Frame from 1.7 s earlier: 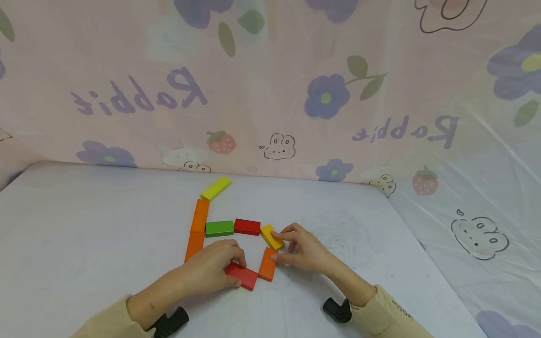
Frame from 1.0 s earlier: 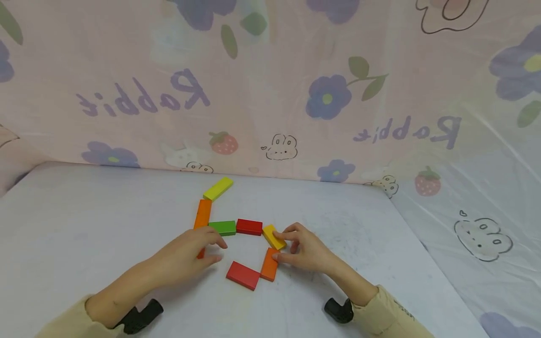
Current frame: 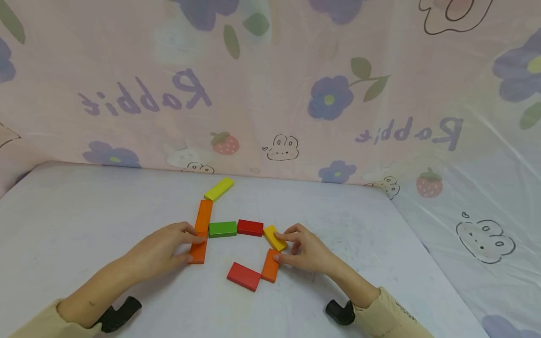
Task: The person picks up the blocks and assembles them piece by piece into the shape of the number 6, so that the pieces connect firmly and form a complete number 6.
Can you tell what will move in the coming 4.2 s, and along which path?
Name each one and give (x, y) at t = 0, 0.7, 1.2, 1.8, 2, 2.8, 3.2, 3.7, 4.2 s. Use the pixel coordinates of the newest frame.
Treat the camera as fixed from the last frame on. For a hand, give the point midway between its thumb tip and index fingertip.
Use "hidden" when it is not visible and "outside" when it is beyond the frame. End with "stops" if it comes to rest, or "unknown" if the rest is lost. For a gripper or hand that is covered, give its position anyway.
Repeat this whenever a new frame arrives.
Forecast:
left hand: (200, 254) (203, 257) (205, 257) (204, 245) stops
right hand: (277, 247) (277, 247) (277, 247) (277, 248) (277, 248) (272, 254) (259, 266) (249, 278) (245, 278)

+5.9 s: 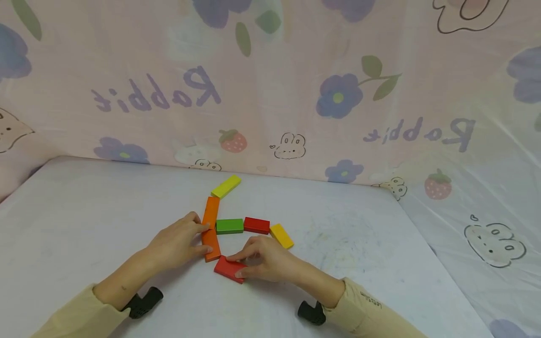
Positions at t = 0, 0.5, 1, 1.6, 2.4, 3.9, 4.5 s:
orange rectangular block: (277, 263) (277, 263) (277, 263) (277, 263) (277, 264) (262, 266) (263, 267)
right hand: (233, 270) (232, 269) (257, 257) (279, 255) (280, 257) (266, 264) (279, 243)

